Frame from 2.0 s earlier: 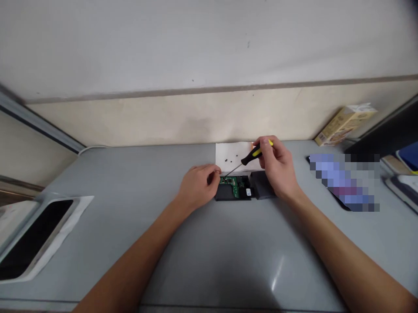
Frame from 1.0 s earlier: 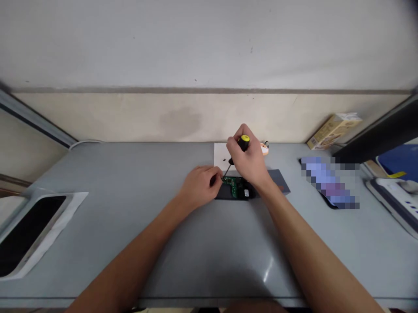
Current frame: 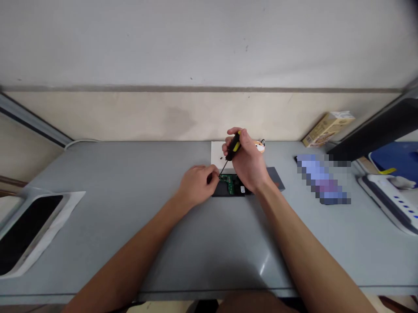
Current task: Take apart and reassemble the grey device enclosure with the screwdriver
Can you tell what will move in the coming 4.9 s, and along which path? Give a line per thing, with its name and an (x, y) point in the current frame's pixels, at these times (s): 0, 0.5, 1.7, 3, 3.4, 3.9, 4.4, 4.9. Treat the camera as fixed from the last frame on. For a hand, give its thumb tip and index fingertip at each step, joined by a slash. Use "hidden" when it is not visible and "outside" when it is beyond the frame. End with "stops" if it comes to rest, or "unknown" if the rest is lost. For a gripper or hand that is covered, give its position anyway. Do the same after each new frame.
black and yellow screwdriver: (232, 150) (235, 150) (237, 153) (276, 184) (259, 184) (279, 149) (258, 154) (264, 153)
grey enclosure cover: (271, 179) (271, 179) (271, 179) (262, 183) (247, 185) (244, 183) (240, 179) (238, 180)
enclosure base with green circuit board: (229, 185) (229, 185) (229, 185) (227, 186) (226, 184) (232, 185) (238, 186) (238, 186)
left hand: (214, 175)/(219, 178) (215, 175)/(220, 176) (215, 175)/(219, 178) (215, 201)/(224, 173) (225, 199)/(229, 171) (232, 201)/(235, 175) (223, 178)/(218, 190) (224, 189)/(228, 174)
right hand: (246, 128)/(232, 137) (252, 125)/(235, 140) (252, 130)/(239, 136) (270, 196)/(255, 171) (253, 196)/(239, 175) (287, 130)/(271, 137) (268, 145)/(255, 152) (282, 141)/(265, 150)

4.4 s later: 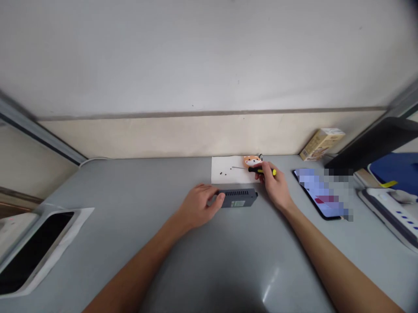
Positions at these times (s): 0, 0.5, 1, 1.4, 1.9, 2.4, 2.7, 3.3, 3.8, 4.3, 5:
black and yellow screwdriver: (256, 170) (262, 168) (261, 180) (258, 182) (257, 182) (259, 182) (253, 173) (267, 171) (283, 176) (281, 178) (253, 172)
grey enclosure cover: (238, 196) (238, 196) (238, 195) (238, 194) (240, 195) (239, 195) (240, 195) (240, 194) (246, 195) stops
small black screw: (231, 169) (233, 167) (227, 190) (223, 194) (223, 193) (224, 194) hidden hidden hidden hidden hidden
small black screw: (226, 174) (226, 174) (226, 174) (226, 174) (226, 174) (226, 174) (227, 174) (233, 171) (253, 188) (253, 193) hidden
left hand: (223, 195)/(219, 206) (224, 205)/(228, 190) (223, 202)/(223, 192) (223, 201)/(224, 190) (223, 200)/(226, 195) (223, 201)/(225, 198) (222, 201)/(225, 200) (224, 195)/(226, 199) (245, 196)/(249, 195) (246, 197)/(252, 193) (239, 197)/(252, 197)
right hand: (264, 162)/(254, 168) (277, 158)/(262, 166) (271, 166)/(265, 177) (268, 168)/(261, 179) (267, 169)/(260, 180) (270, 169)/(263, 180) (264, 164)/(254, 171) (278, 164)/(272, 168) (289, 164)/(289, 171) (286, 164)/(286, 173) (260, 166)/(252, 169)

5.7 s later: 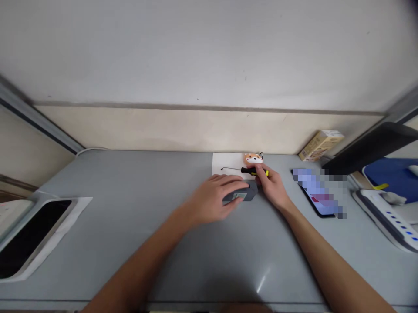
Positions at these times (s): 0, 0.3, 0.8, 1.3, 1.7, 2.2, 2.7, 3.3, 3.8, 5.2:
black and yellow screwdriver: (248, 170) (249, 171) (248, 169) (247, 170) (249, 168) (251, 167) (252, 167) (264, 172) (258, 174) (248, 170)
small black screw: (222, 168) (222, 168) (222, 168) (223, 167) (226, 164) (227, 164) (228, 163) (232, 174) (223, 178) hidden
left hand: (238, 197)/(248, 189) (222, 194)/(227, 185) (224, 195)/(226, 185) (225, 195)/(226, 185) (226, 189)/(227, 185) (226, 188)/(226, 187) (231, 211)/(235, 183) (226, 182)/(226, 191) (216, 173)/(224, 178) (213, 183)/(223, 185)
right hand: (256, 164)/(247, 168) (257, 164)/(247, 167) (258, 163)/(248, 168) (256, 164)/(246, 167) (260, 161)/(249, 165) (261, 160)/(250, 164) (264, 159)/(252, 164) (276, 163)/(273, 168) (271, 167)/(267, 171) (255, 165)/(247, 168)

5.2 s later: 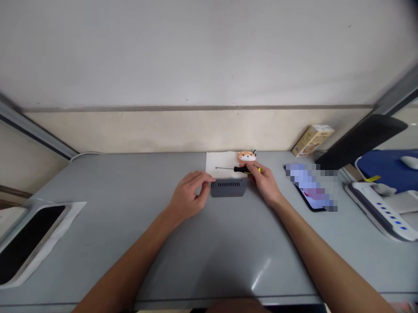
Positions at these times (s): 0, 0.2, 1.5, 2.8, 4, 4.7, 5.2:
black and yellow screwdriver: (241, 169) (248, 163) (270, 168) (263, 165) (265, 199) stops
small black screw: (216, 168) (221, 162) (243, 178) hidden hidden hidden hidden
left hand: (205, 183)/(215, 184) (206, 184)/(215, 185) (234, 189)/(242, 179) (203, 172)/(206, 172) (220, 181)/(220, 186) (216, 181)/(221, 182) (217, 184)/(223, 186)
right hand: (248, 164)/(240, 167) (261, 156)/(253, 160) (278, 159)/(277, 163) (274, 155)/(270, 160) (262, 185)/(265, 203) (261, 186)/(263, 204) (265, 183)/(265, 202)

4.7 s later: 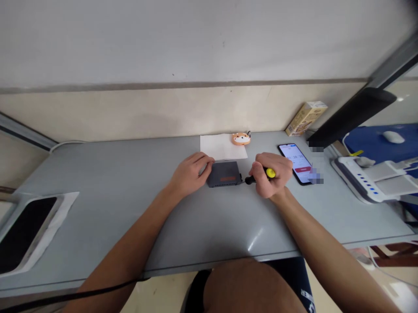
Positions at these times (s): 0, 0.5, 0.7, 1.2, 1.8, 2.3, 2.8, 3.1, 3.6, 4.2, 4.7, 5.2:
black and yellow screwdriver: (256, 177) (256, 177) (256, 178) (256, 178) (235, 182) (238, 180) (251, 163) (256, 156) (262, 151) (263, 152) (248, 162) (245, 174)
grey enclosure cover: (224, 174) (225, 174) (224, 174) (224, 174) (222, 174) (224, 174) (226, 174) (223, 174) (223, 174) (221, 182) (211, 186) (211, 187)
left hand: (210, 163)/(215, 164) (211, 166)/(217, 168) (212, 167)/(218, 169) (212, 167)/(218, 169) (211, 165)/(215, 166) (211, 168)/(215, 170) (221, 179)/(221, 180) (213, 163)/(214, 165) (208, 153)/(209, 153) (213, 175)/(219, 164) (207, 166)/(218, 168) (210, 167)/(217, 170)
right hand: (254, 164)/(256, 180) (258, 161)/(258, 179) (255, 163)/(256, 179) (256, 161)/(256, 178) (236, 169)/(234, 184) (242, 165)/(237, 181) (264, 145)/(254, 159) (269, 141)/(258, 152) (274, 138)/(264, 146) (276, 138)/(265, 148) (254, 146)/(248, 161) (244, 154)/(243, 172)

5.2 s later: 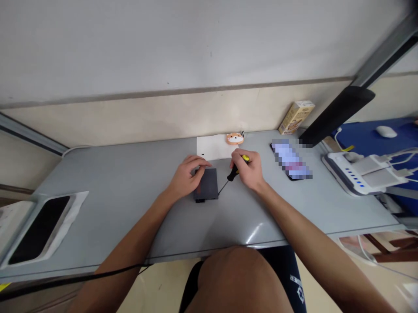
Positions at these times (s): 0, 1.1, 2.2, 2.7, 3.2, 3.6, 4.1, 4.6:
black and yellow screwdriver: (234, 171) (247, 161) (257, 150) (256, 160) (252, 164) (227, 173) (254, 159) (237, 171)
grey enclosure cover: (206, 184) (209, 188) (205, 184) (220, 180) (222, 177) (220, 175) (244, 169) (249, 174)
enclosure base with green circuit board: hidden hidden hidden hidden hidden (207, 180) (218, 177) (218, 177)
left hand: (204, 166)/(211, 168) (222, 187)/(222, 188) (203, 160)/(206, 154) (214, 174)/(215, 166) (218, 189)/(219, 168) (218, 194)/(218, 164) (213, 190)/(216, 166) (215, 189)/(218, 173)
right hand: (233, 153)/(233, 170) (251, 143)/(247, 157) (266, 135)/(258, 145) (256, 145)/(259, 161) (253, 148)/(253, 166) (227, 161)/(229, 175) (258, 142)/(254, 159) (233, 158)/(234, 173)

